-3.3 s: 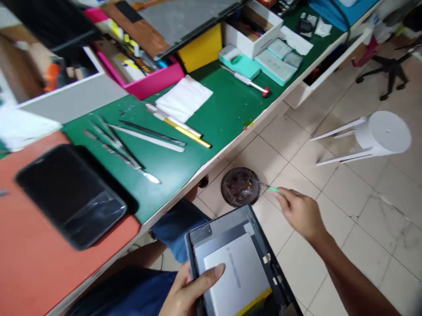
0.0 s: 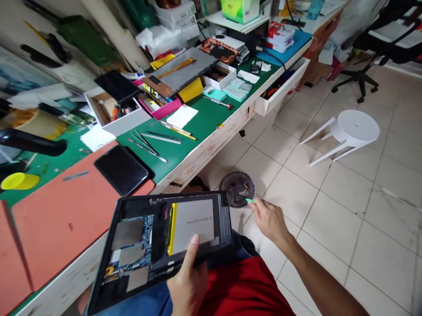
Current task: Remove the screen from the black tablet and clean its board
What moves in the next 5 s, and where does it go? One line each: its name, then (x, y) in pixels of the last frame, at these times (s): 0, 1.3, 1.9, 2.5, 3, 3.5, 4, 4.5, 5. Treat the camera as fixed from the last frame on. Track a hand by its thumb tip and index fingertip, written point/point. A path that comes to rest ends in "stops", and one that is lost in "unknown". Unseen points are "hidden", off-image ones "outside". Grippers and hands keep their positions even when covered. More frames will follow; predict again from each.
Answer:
opened black tablet: hidden (150, 244) (140, 253) (146, 253) (147, 246) (162, 249) (167, 249) (171, 253) (164, 256)
black and green toothbrush: (250, 201) (245, 197) (249, 200) (240, 196) (243, 196) (212, 193) (221, 196) (224, 189) (206, 190)
right hand: (249, 202)/(249, 208) (246, 199)/(247, 205) (246, 199)/(248, 212) (235, 203)/(236, 210) (228, 201)/(235, 211) (195, 216)/(194, 214) (212, 225)/(199, 215) (205, 207)/(211, 211) (207, 194)/(205, 195)

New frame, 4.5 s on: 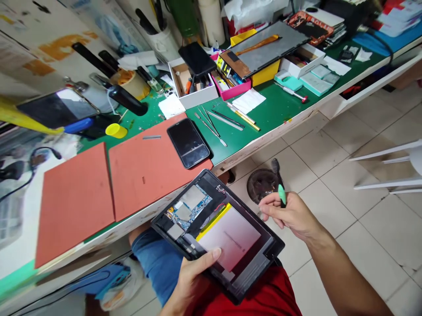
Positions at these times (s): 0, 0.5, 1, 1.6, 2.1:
opened black tablet: (218, 235) (214, 236) (228, 220) (227, 203) (225, 205)
black and green toothbrush: (282, 193) (262, 188) (262, 184) (289, 202) (271, 197)
left hand: (220, 248)/(215, 226) (222, 249)/(221, 237) (247, 236)/(239, 254) (245, 223)/(239, 232) (247, 230)/(238, 232)
right hand: (261, 206)/(260, 210) (265, 193)/(258, 191) (269, 190)/(259, 180) (293, 210)/(283, 198) (279, 205)/(269, 195)

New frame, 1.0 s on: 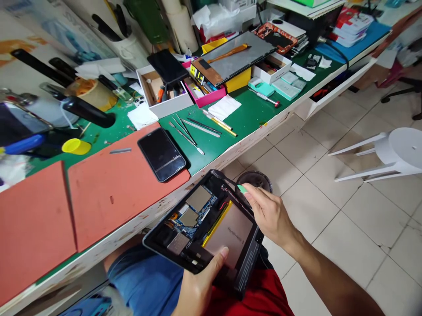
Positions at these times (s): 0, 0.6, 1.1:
opened black tablet: (210, 232) (208, 213) (206, 216)
black and green toothbrush: (242, 190) (272, 204) (254, 201)
left hand: (229, 246)/(223, 266) (229, 232)/(223, 242) (231, 239)/(222, 243)
right hand: (249, 195)/(239, 186) (276, 211)/(266, 200) (262, 208)/(253, 199)

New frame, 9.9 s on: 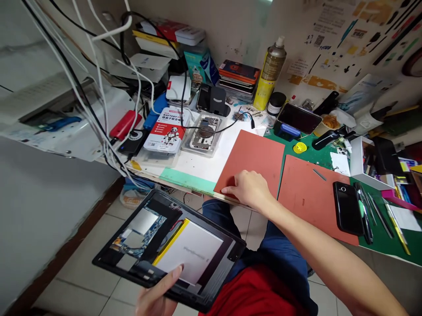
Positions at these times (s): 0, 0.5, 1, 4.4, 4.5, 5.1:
opened black tablet: (171, 250) (178, 242) hidden (264, 234) (272, 238) (291, 245)
right hand: (224, 185)/(241, 193) (324, 280)/(342, 292) (234, 195)/(248, 197) (341, 283)/(332, 272) (338, 279)/(328, 260) (323, 253)/(306, 234)

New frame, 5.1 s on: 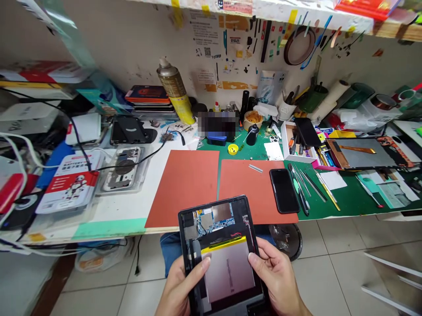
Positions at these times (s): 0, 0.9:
opened black tablet: (223, 259) (227, 274)
left hand: (210, 258)/(210, 251) (217, 267)/(221, 257)
right hand: (250, 255)/(242, 239) (255, 207)/(249, 205)

